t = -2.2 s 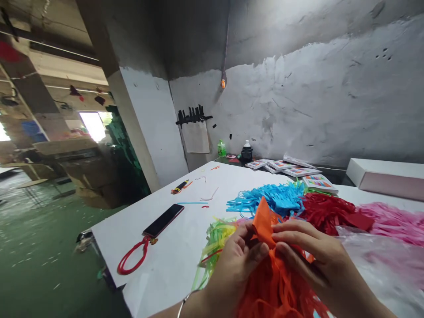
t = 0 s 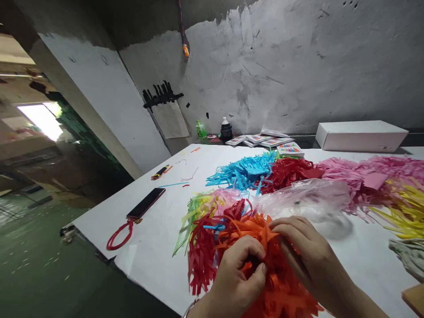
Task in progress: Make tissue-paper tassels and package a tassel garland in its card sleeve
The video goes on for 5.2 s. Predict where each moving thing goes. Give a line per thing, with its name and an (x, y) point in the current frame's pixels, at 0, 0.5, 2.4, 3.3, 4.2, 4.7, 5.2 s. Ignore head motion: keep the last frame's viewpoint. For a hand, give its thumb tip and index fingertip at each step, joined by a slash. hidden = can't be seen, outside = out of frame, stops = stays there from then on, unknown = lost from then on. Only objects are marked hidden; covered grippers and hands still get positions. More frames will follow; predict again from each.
stack of orange fringed tissue sheets: (265, 261) (270, 264) (209, 176) stops
orange fringed tissue tassel sheet: hidden hidden (299, 240) (345, 282) (345, 303) (375, 296) (310, 300)
light blue tissue tassel: hidden hidden (233, 237) (250, 251) (253, 231) stops
left hand: (266, 264)/(265, 265) (259, 243)/(273, 244) (235, 192)/(233, 186) (237, 265)/(254, 256) (336, 274)/(343, 280) outside/(346, 261) (264, 277)/(274, 258)
right hand: (283, 240)/(271, 235) (291, 224)/(284, 231) (329, 234)/(314, 224) (391, 303)/(369, 280) (398, 305)/(369, 279) outside/(423, 269) outside

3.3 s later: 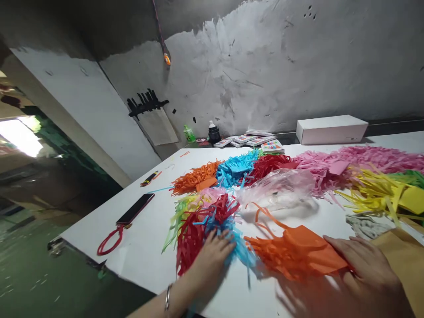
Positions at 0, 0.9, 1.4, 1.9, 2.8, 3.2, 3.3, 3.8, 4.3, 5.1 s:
orange fringed tissue tassel sheet: (301, 252) (293, 264) (316, 256) (275, 270) (276, 277) (276, 277) (276, 277) (272, 273) (277, 268) (274, 261)
light blue tissue tassel: (232, 240) (223, 220) stops
left hand: (220, 254)/(235, 245) (287, 243)/(296, 249) (308, 271)/(304, 235) (237, 257)/(246, 240) (260, 306)/(264, 301) (257, 296)/(264, 301) (257, 294)/(264, 301) (256, 288)/(265, 291) (255, 254)/(257, 266) (262, 258)/(263, 253)
right hand: (333, 262)/(316, 246) (330, 260)/(310, 243) (364, 247)/(345, 229) (294, 305)/(279, 286) outside/(297, 312) outside/(298, 310) outside/(296, 309) (295, 298)/(285, 292) (304, 272)/(303, 285) (294, 275)/(285, 279)

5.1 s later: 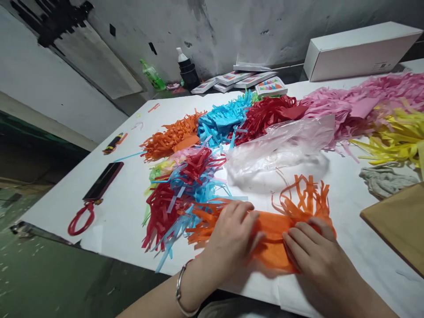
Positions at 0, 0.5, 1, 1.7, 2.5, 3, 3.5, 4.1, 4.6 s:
orange fringed tissue tassel sheet: (272, 230) (273, 233) (273, 229) (273, 230) (269, 226) (272, 237) (268, 236) (264, 237) (276, 235)
left hand: (258, 227)/(258, 221) (259, 241)/(258, 244) (254, 223)/(251, 229) (253, 234)/(254, 237) (256, 229)/(255, 222) (256, 241)/(254, 246) (251, 233)/(253, 235) (263, 240)/(259, 244) (259, 235)/(257, 238)
right hand: (297, 247)/(284, 247) (307, 252)/(289, 248) (296, 224)/(300, 238) (307, 239)/(293, 243) (293, 246)/(282, 249) (306, 257)/(285, 253) (297, 246)/(281, 242) (281, 245)/(274, 258) (299, 240)/(295, 247)

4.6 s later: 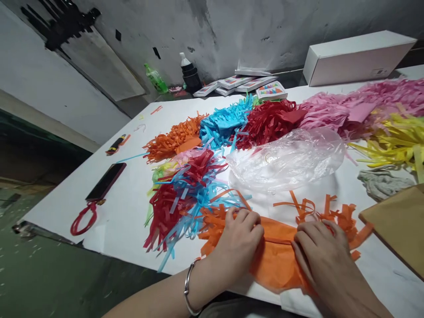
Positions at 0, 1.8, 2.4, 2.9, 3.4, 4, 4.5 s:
orange fringed tissue tassel sheet: (277, 236) (314, 253) (293, 246) (287, 223) (285, 211) (293, 209) (292, 208)
left hand: (260, 235)/(258, 238) (308, 258)/(312, 241) (317, 239)/(300, 235) (275, 192)/(273, 180) (268, 196)/(270, 198) (266, 164)/(269, 168) (261, 168)/(267, 170)
right hand: (299, 240)/(295, 247) (374, 292)/(328, 257) (309, 240)/(301, 228) unknown

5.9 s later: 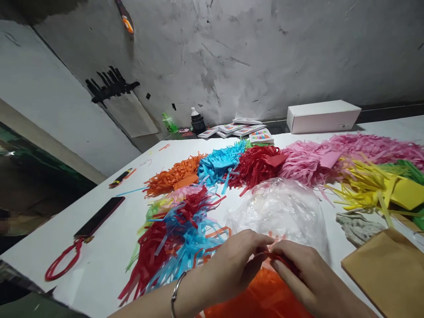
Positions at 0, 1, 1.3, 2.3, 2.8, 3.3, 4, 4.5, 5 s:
orange fringed tissue tassel sheet: (268, 265) (268, 261) (260, 273) (176, 220) (172, 216) stops
orange fringed tissue tassel sheet: (258, 302) (258, 302) (258, 302) (258, 310) (250, 294) (266, 304) outside (265, 314) (273, 312)
left hand: (263, 258)/(275, 249) (251, 274)/(258, 266) (239, 283)/(245, 282) (127, 230)/(130, 216) outside outside outside (215, 292)/(216, 283) outside

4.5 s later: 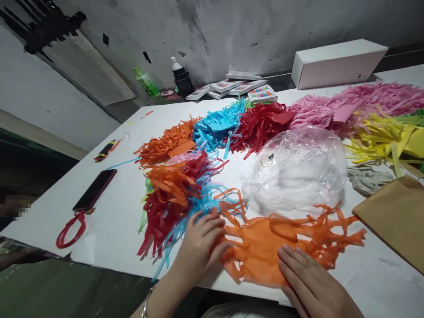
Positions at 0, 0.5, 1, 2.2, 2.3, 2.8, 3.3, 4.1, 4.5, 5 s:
orange fringed tissue tassel sheet: (266, 250) (273, 247) (271, 240) (263, 242) (266, 241) (263, 237) (257, 246) stops
left hand: (228, 242)/(228, 235) (265, 274)/(275, 270) (250, 256)/(260, 257) (252, 245)/(257, 252) (248, 245)/(253, 251) (241, 234)/(242, 240) (250, 244)/(255, 250) (244, 240)/(246, 245) (250, 245)/(255, 250) (252, 244)/(254, 251)
right hand: (291, 279)/(276, 266) (285, 270)/(284, 243) (301, 263)/(288, 259) (286, 254)/(272, 250) (291, 250)/(279, 249) (282, 230)/(281, 230) (271, 249)/(262, 248) (276, 252)/(267, 246) (266, 250)/(256, 249) (266, 249)/(259, 259)

